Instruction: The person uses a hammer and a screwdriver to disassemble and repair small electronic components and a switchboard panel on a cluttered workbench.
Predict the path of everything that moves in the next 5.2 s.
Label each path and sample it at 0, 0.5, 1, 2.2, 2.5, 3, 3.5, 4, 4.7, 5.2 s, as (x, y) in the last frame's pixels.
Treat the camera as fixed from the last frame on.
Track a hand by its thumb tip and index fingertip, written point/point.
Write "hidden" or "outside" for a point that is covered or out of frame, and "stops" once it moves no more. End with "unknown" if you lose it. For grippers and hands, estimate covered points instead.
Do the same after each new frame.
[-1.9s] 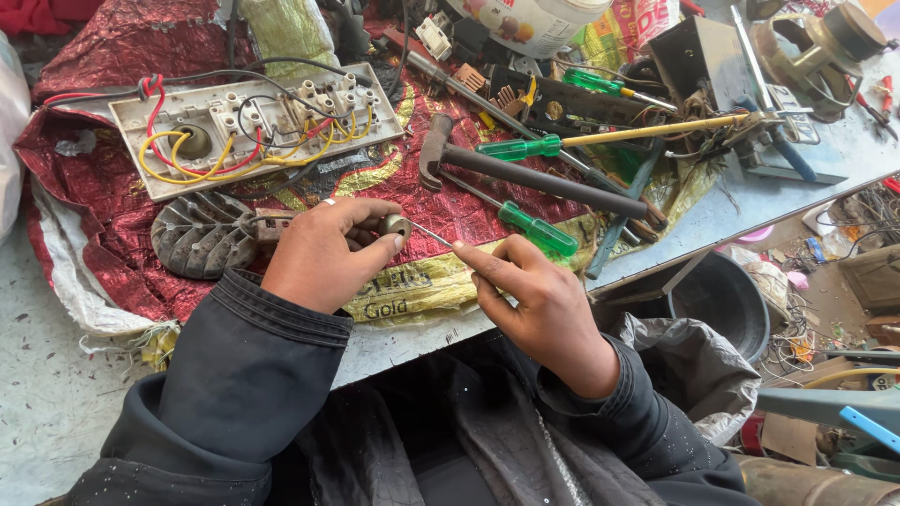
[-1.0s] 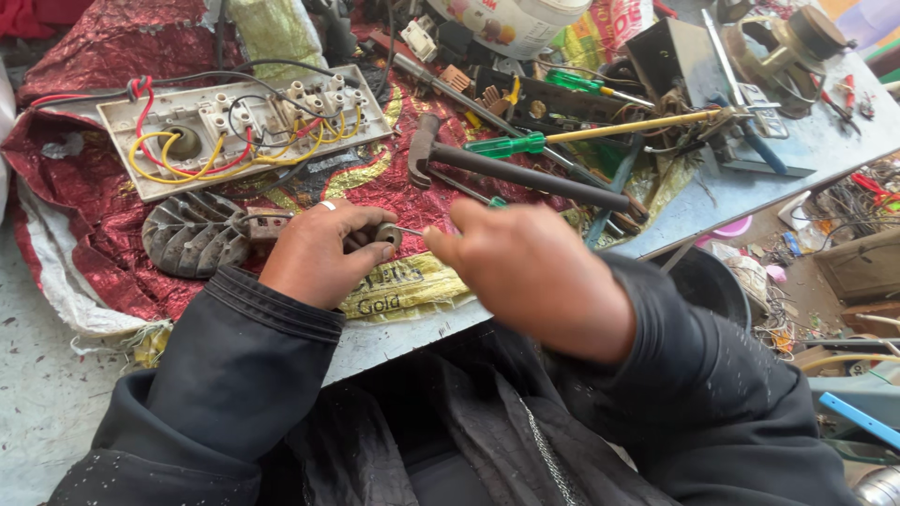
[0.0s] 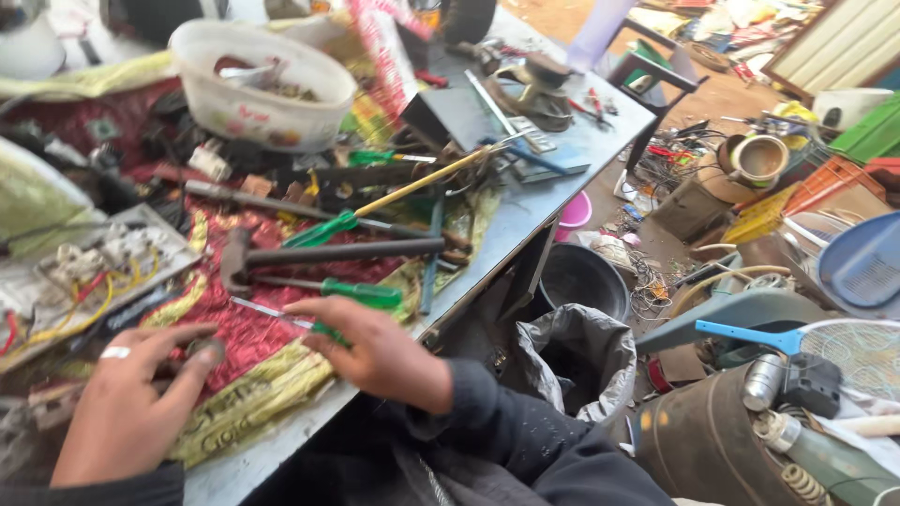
small green-handled screwdriver: (300, 323) (280, 316) (293, 334) (287, 367) (290, 373) (287, 405) (281, 415) (345, 329) (239, 388) (211, 352)
small round metal bushing: (207, 351) (208, 370) (214, 373) (210, 379) (211, 374) (205, 372) (205, 372) (205, 376) (143, 348) (143, 348)
left hand: (215, 357)/(209, 330) (221, 388)/(229, 347) (221, 401)/(220, 335) (203, 380)/(202, 363) (210, 394)/(209, 378) (228, 453)/(211, 442) (211, 468)/(193, 451) (214, 408)/(192, 404) (251, 412)/(253, 362) (188, 384)/(202, 339)
right hand: (303, 348)/(294, 316) (299, 347)/(272, 312) (293, 358)/(274, 316) (310, 381)/(275, 359) (312, 384)/(278, 363) (320, 407)/(272, 403) (316, 419)/(267, 409) (350, 363)/(325, 333) (244, 370)/(243, 349) (303, 281)/(299, 250)

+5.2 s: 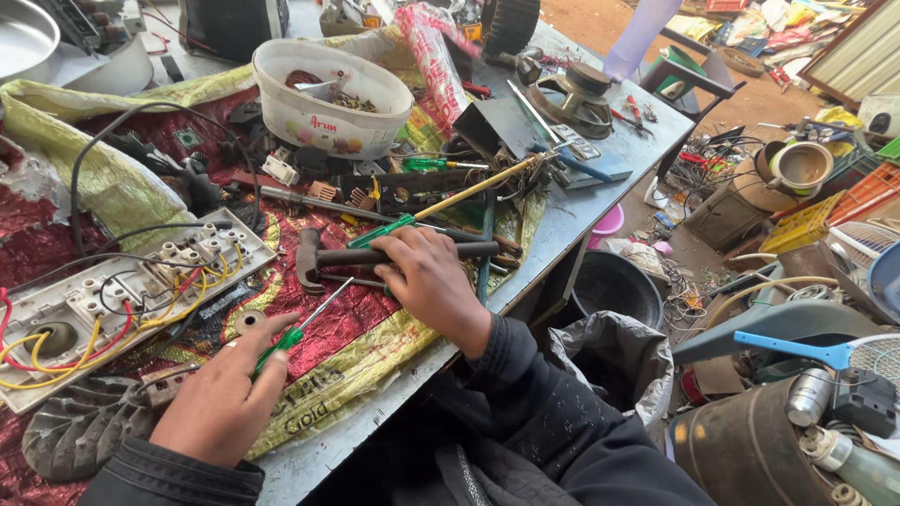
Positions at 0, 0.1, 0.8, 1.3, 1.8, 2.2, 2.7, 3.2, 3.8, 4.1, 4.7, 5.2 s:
small green-handled screwdriver: (297, 332) (300, 338) (294, 355) (292, 352) (293, 356) (292, 355) (251, 324) (296, 347) (341, 348) (359, 348) (353, 350) (349, 352)
small round metal bushing: (250, 322) (250, 322) (250, 322) (250, 322) (250, 322) (250, 322) hidden hidden (272, 347) (285, 359) (294, 356) (296, 361)
dark claw hammer: (390, 254) (387, 255) (414, 309) (433, 304) (427, 316) (407, 274) (390, 247) stops
left hand: (278, 359)/(287, 319) (288, 360)/(285, 323) (289, 367)/(277, 353) (287, 370)/(273, 353) (294, 367)/(278, 350) (293, 369)/(275, 353) (265, 342)/(249, 314) (285, 367)/(265, 327) (287, 368)/(266, 333) (292, 368)/(292, 342) (300, 369)/(297, 338) (301, 372)/(302, 344)
right hand: (379, 270)/(377, 241) (370, 269)/(368, 241) (413, 329)/(397, 274) (432, 336)/(409, 289) (436, 337)/(402, 292) (409, 300)/(384, 251) (350, 307)/(322, 269) (303, 373)/(267, 325) (363, 366)/(326, 334) (389, 361)/(348, 339) (387, 358)/(345, 348) (385, 358)/(342, 352)

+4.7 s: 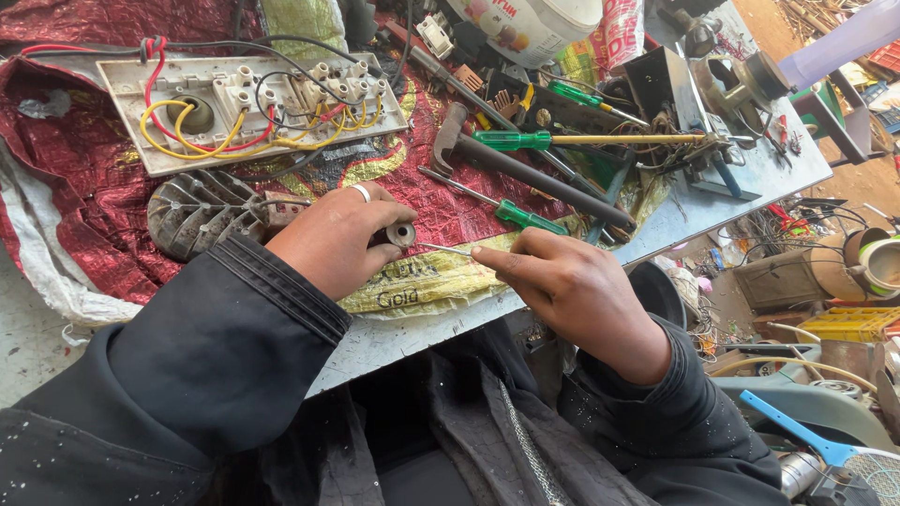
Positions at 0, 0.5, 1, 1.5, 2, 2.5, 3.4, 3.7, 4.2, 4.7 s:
small green-handled screwdriver: (478, 256) (474, 256) (478, 257) (450, 247) (474, 266) (472, 250) (466, 260) (465, 263) (464, 274) (461, 274)
right hand: (506, 280)/(474, 250) (505, 279)/(470, 253) (515, 278)/(467, 255) (500, 257)/(480, 254) (499, 291)/(468, 258) (497, 279)/(468, 253) (479, 264)/(455, 254) (475, 296)/(458, 263) (473, 306)/(461, 265) (466, 308)/(456, 264)

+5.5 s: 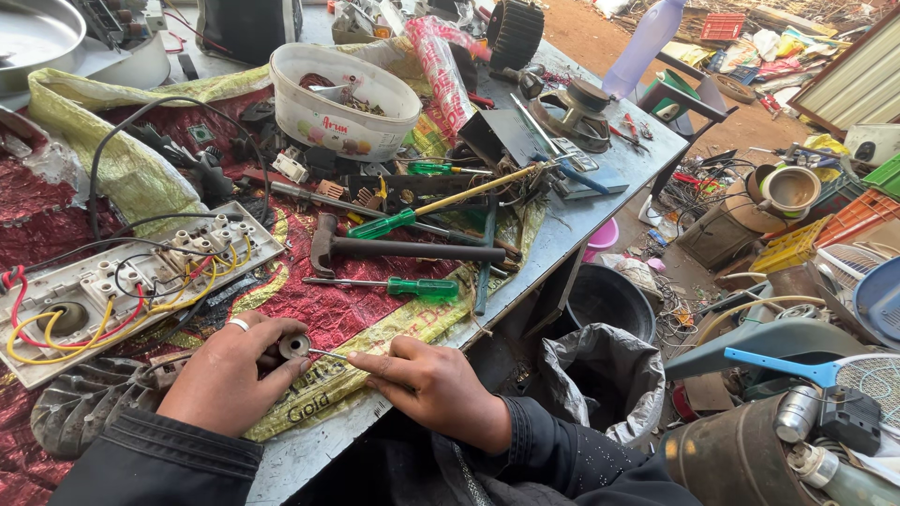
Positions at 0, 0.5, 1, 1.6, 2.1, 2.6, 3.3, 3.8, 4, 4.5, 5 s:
right hand: (379, 388)/(349, 355) (377, 387)/(349, 355) (377, 389)/(346, 355) (376, 386)/(347, 352) (371, 382)/(349, 351) (380, 379)/(356, 349) (380, 380)/(349, 357) (384, 377)/(342, 360) stops

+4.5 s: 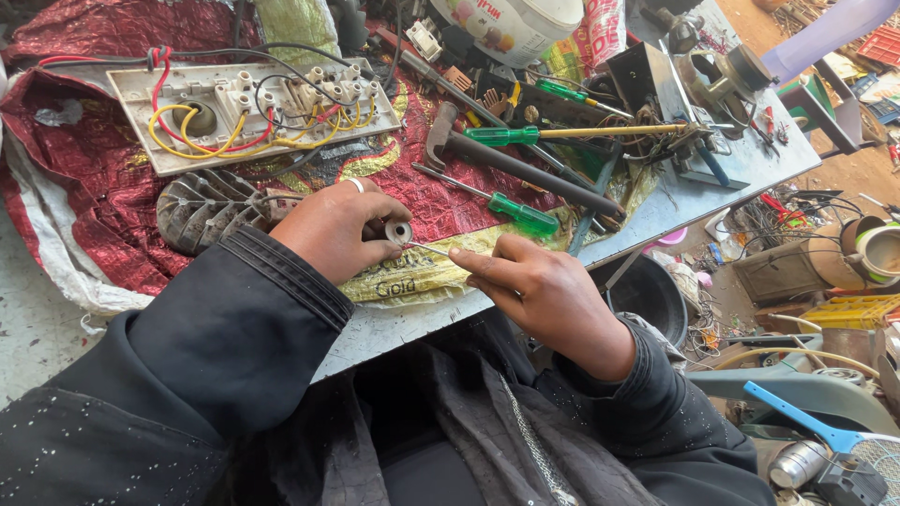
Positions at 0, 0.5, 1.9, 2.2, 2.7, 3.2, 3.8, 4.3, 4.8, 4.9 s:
small green-handled screwdriver: (457, 257) (457, 257) (448, 266) (454, 252) (453, 244) (452, 237) (433, 244) (451, 253) (461, 244) (459, 247)
right hand: (481, 286)/(449, 251) (481, 287)/(451, 255) (462, 294)/(445, 257) (479, 275)/(448, 250) (457, 234)/(455, 233) (471, 245)/(451, 234) (465, 268)/(455, 257) (467, 274)/(446, 248) (491, 270)/(462, 238) (486, 275)/(453, 241)

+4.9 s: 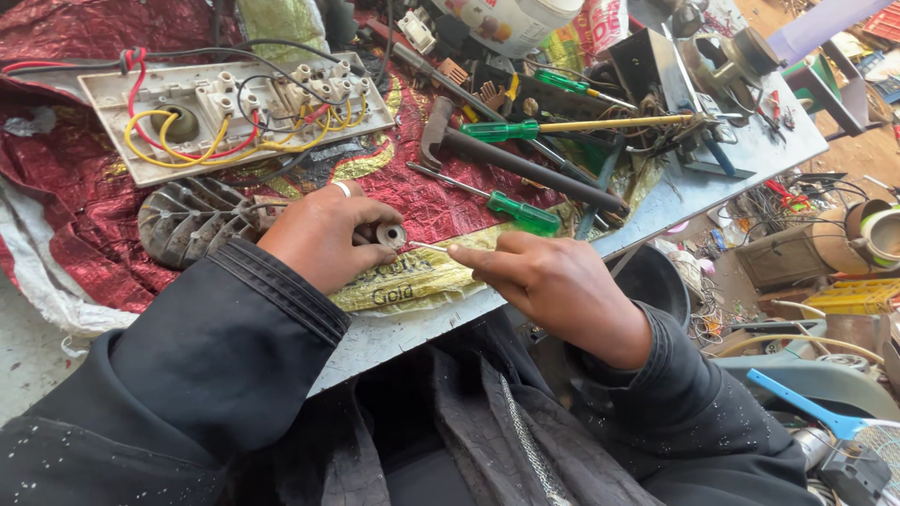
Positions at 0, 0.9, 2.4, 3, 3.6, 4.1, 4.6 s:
small green-handled screwdriver: (456, 252) (455, 245) (441, 222) (443, 218) (443, 211) stops
dark claw hammer: (513, 166) (513, 166) (513, 166) (522, 161) (616, 195) (731, 212) (674, 206)
left hand: (390, 254)/(396, 222) (393, 255)/(398, 225) (424, 252)/(425, 220) (420, 238)/(427, 219) (421, 235)/(426, 216) (419, 235)/(426, 217) (421, 228)/(427, 211)
right hand: (484, 280)/(448, 246) (486, 273)/(454, 244) (453, 243)/(444, 197) (509, 180)/(515, 152) (596, 251)/(615, 187) (682, 281)/(721, 225) (627, 270)/(651, 219)

